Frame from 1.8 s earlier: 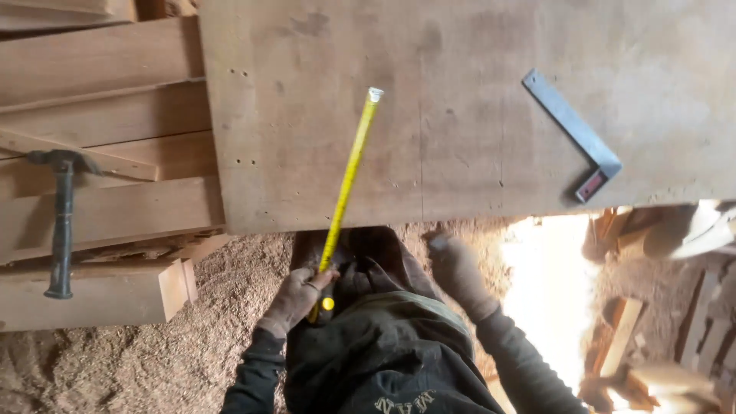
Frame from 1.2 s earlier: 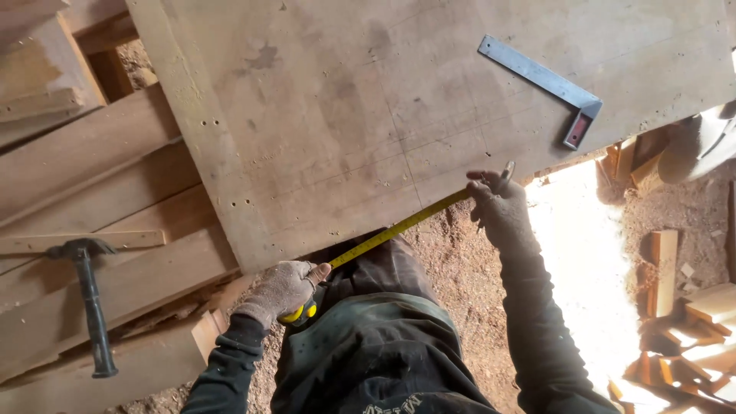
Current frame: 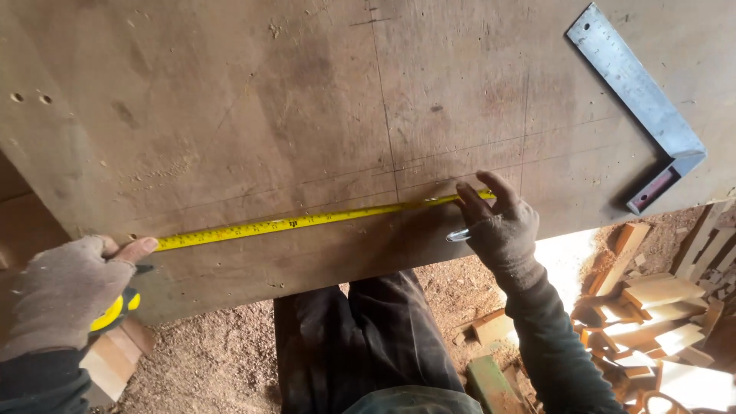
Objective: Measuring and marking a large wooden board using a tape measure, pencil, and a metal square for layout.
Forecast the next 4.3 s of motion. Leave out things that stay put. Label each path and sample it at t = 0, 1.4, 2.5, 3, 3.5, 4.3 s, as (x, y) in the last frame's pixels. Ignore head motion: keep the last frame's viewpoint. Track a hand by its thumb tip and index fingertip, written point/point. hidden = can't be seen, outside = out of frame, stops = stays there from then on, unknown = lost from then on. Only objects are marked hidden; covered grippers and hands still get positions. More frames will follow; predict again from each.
yellow tape measure: (113, 310) (96, 313) (97, 304) (95, 304) (77, 298) (78, 306)
grey marking pen: (463, 235) (426, 232) (427, 231) (487, 207) (484, 199) (485, 200)
left hand: (148, 235)/(129, 277) (112, 257)/(88, 293) (119, 249)/(95, 293) (113, 250)/(92, 291) (103, 278)/(78, 276) (133, 323)/(85, 259)
right hand: (461, 191)/(461, 187) (442, 196)/(433, 184) (444, 192)/(433, 185) (468, 188)/(470, 185) (458, 195)/(456, 194) (450, 199)/(451, 194)

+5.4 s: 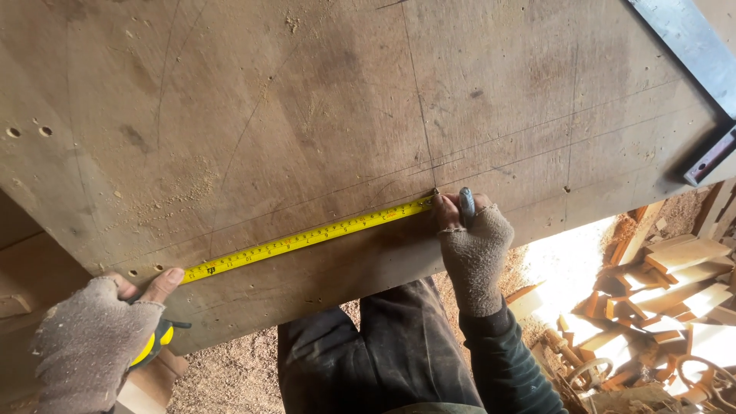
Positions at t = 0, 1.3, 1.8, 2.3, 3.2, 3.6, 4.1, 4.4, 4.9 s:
grey marking pen: (467, 205) (472, 191) (518, 248) (346, 345) (296, 264) (294, 257) (291, 257) (292, 254) (296, 252)
left hand: (177, 269)/(140, 318) (168, 269)/(133, 301) (169, 267)/(132, 298) (160, 270)/(130, 294) (146, 274)/(129, 292) (143, 276)/(129, 291) (142, 279)/(128, 294) stops
right hand: (441, 197)/(438, 205) (432, 197)/(433, 198) (482, 226)/(463, 214) (307, 339)/(306, 329) (239, 261)/(238, 260) (237, 253)/(234, 251) (234, 252)/(231, 249) (236, 250)/(234, 246) (239, 247)/(238, 242)

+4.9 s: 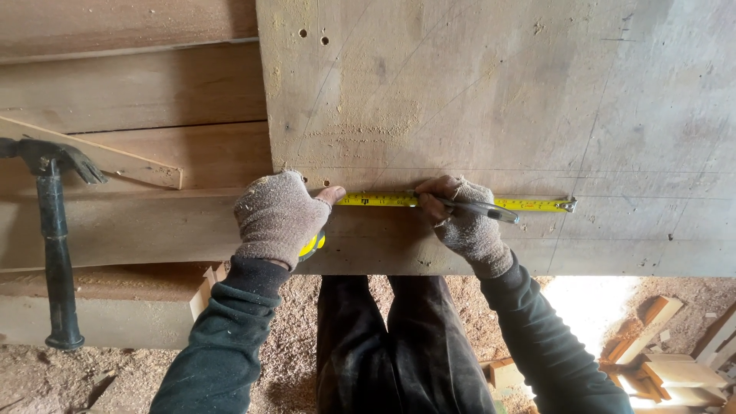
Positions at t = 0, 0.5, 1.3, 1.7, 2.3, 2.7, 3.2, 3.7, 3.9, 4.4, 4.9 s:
yellow tape measure: (311, 246) (310, 247) (311, 246) (312, 246) (314, 245) (317, 247) (323, 246) (329, 245) (328, 244) (317, 244) (316, 243)
grey marking pen: (469, 207) (472, 205) (472, 209) (475, 237) (475, 232) (478, 232) (483, 233) (488, 234) (488, 234) (505, 236) (503, 234)
left hand: (341, 182)/(304, 197) (339, 184)/(304, 197) (341, 183)/(305, 198) (340, 184)/(305, 198) (343, 185)/(304, 202) (348, 186)/(309, 205) (356, 187)/(317, 203) (364, 186)/(326, 201) (365, 186)/(325, 200) (351, 185)/(311, 202) (351, 183)/(312, 201)
right hand: (421, 189)/(415, 186) (424, 188)/(417, 187) (427, 183)/(418, 178) (457, 216)/(456, 204) (463, 211)/(456, 200) (467, 212)/(461, 199) (477, 212)/(468, 197) (482, 205)/(477, 200) (479, 203)/(476, 198) (499, 202)/(497, 198) (494, 202)/(495, 196)

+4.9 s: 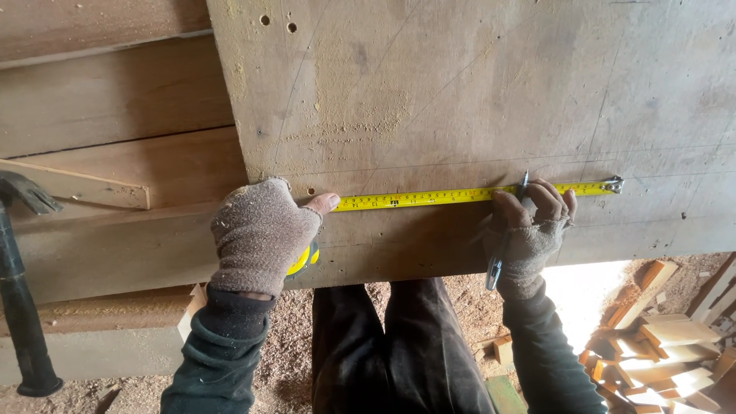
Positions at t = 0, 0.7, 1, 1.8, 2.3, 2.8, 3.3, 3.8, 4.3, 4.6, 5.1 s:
grey marking pen: (506, 232) (504, 232) (502, 231) (465, 213) (460, 214) (459, 213) (460, 216) (530, 235) (514, 227) stops
right hand: (494, 197)/(495, 191) (491, 197)/(493, 189) (489, 201)/(492, 188) (404, 200)/(400, 193) (401, 198)/(392, 191) (402, 194)/(393, 189) (405, 194)/(397, 190) (515, 202)/(517, 196) (488, 195)/(499, 184) (487, 195)/(509, 180) (488, 199)/(497, 187)

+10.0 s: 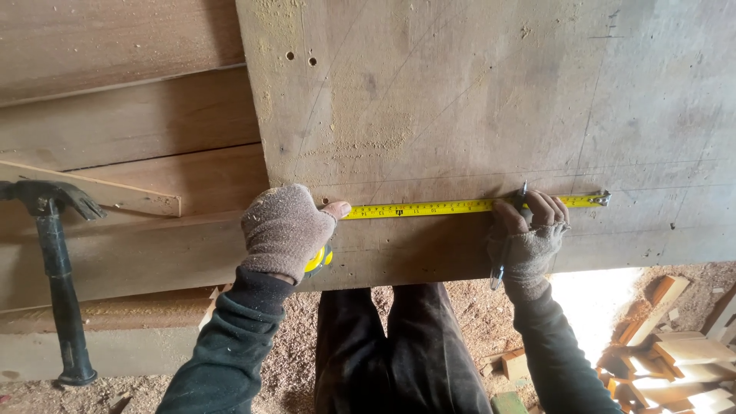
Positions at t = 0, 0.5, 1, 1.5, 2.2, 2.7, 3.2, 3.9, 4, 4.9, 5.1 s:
yellow tape measure: (317, 260) (318, 261) (318, 261) (318, 260) (317, 259) (316, 259) (329, 256) (287, 256) (278, 257) (273, 260) (285, 255)
grey marking pen: (509, 235) (509, 234) (509, 234) (509, 234) (509, 234) (552, 293) (650, 211) (613, 208) stops
left hand: (345, 201)/(312, 216) (346, 202)/(314, 216) (346, 201)/(314, 216) (346, 202)/(314, 216) (348, 201)/(313, 215) (359, 205)/(309, 212) (359, 203)/(310, 238) (323, 203)/(272, 238) (321, 203)/(268, 229) (316, 203)/(269, 238) (315, 204)/(272, 238)
right hand: (492, 211)/(494, 201) (482, 208)/(496, 198) (485, 208)/(497, 198) (481, 209)/(497, 197) (483, 208)/(494, 199) (555, 222)/(566, 210) (607, 209)/(602, 205) (570, 203)/(573, 202) (571, 202)/(574, 202) (570, 200)/(570, 200) (578, 205)/(573, 202)

